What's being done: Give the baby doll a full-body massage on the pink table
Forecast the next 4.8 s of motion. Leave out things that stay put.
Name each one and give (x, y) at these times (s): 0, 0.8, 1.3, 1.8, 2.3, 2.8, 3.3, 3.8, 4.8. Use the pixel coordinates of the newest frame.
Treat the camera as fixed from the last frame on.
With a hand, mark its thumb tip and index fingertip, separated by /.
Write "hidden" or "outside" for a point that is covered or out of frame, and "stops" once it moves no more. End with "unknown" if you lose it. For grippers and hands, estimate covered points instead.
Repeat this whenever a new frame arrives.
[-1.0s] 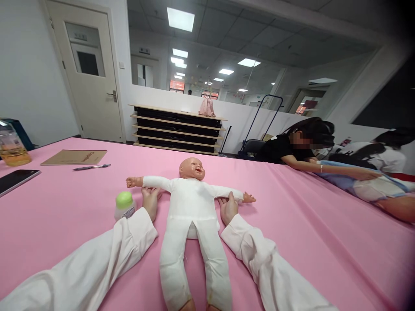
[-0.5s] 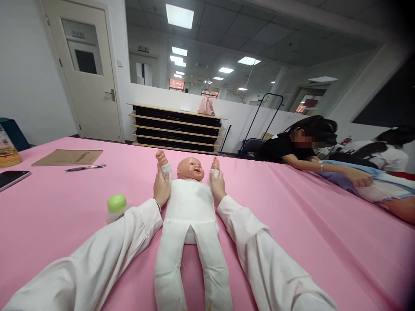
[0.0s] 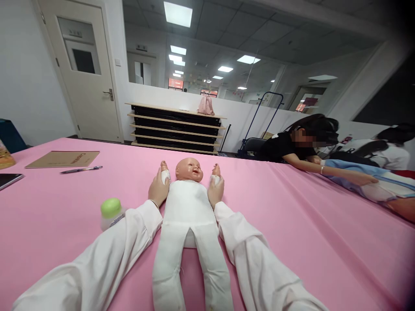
left hand: (168, 177)/(161, 167) (169, 178)/(162, 167) (168, 182)/(160, 169) (163, 198)/(162, 185) (169, 178)/(170, 174) (168, 190)/(163, 172) unknown
right hand: (212, 177)/(215, 170) (213, 178)/(218, 171) (215, 180)/(224, 174) (216, 204)/(215, 191) (210, 178)/(212, 178) (208, 192)/(216, 179) (217, 210)/(214, 198) (210, 178)/(209, 177) (211, 181)/(216, 171)

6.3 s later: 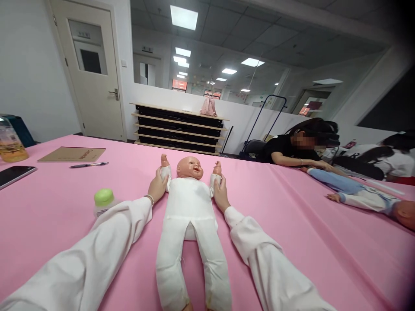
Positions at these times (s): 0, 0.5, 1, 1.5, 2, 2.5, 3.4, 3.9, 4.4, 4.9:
right hand: (215, 180)/(219, 175) (212, 180)/(220, 173) (218, 215)/(212, 205) (213, 178)/(214, 175) (217, 185)/(224, 176) (216, 192)/(218, 182) (217, 197)/(222, 183) (216, 177)/(216, 174) (212, 177)/(216, 174) (216, 203)/(211, 192)

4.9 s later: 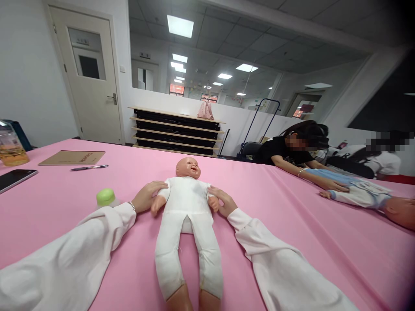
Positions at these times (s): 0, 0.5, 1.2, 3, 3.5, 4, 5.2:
left hand: (162, 194)/(168, 188) (168, 173)/(168, 170) (165, 190)/(167, 181) (165, 184)/(167, 181) (168, 173)/(167, 169) (168, 177)/(160, 168) (163, 172)/(150, 166)
right hand: (212, 201)/(208, 190) (210, 176)/(208, 174) (211, 200)/(208, 189) (214, 192)/(212, 185) (213, 176)/(208, 178) (221, 183)/(227, 184) (221, 182)/(228, 179)

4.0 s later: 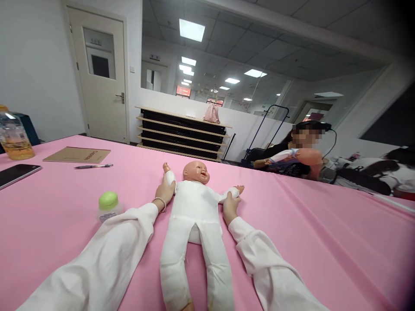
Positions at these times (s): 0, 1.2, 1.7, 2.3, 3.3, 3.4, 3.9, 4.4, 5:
left hand: (174, 181)/(165, 171) (169, 176)/(156, 169) (184, 188)/(192, 178) (166, 177)/(153, 172) (167, 178)/(157, 171) (168, 177)/(156, 171) (180, 187)/(188, 175) (169, 179)/(159, 171) (182, 186)/(186, 172)
right hand: (230, 192)/(235, 192) (230, 191)/(238, 188) (209, 197)/(200, 190) (236, 189)/(237, 185) unknown

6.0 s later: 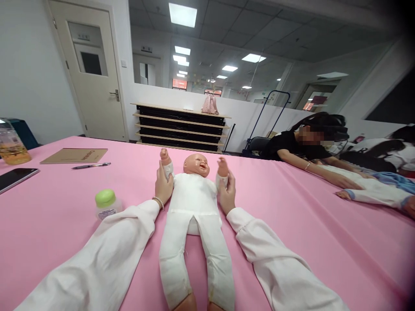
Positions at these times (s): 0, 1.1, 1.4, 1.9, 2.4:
left hand: (170, 174)/(161, 160) (168, 172)/(157, 162) (177, 179)/(184, 167) (163, 175)/(149, 169) (170, 173)/(160, 160)
right hand: (221, 180)/(226, 171) (231, 179)/(237, 174) (208, 186)/(199, 178) (233, 176)/(235, 173) (222, 180)/(223, 171)

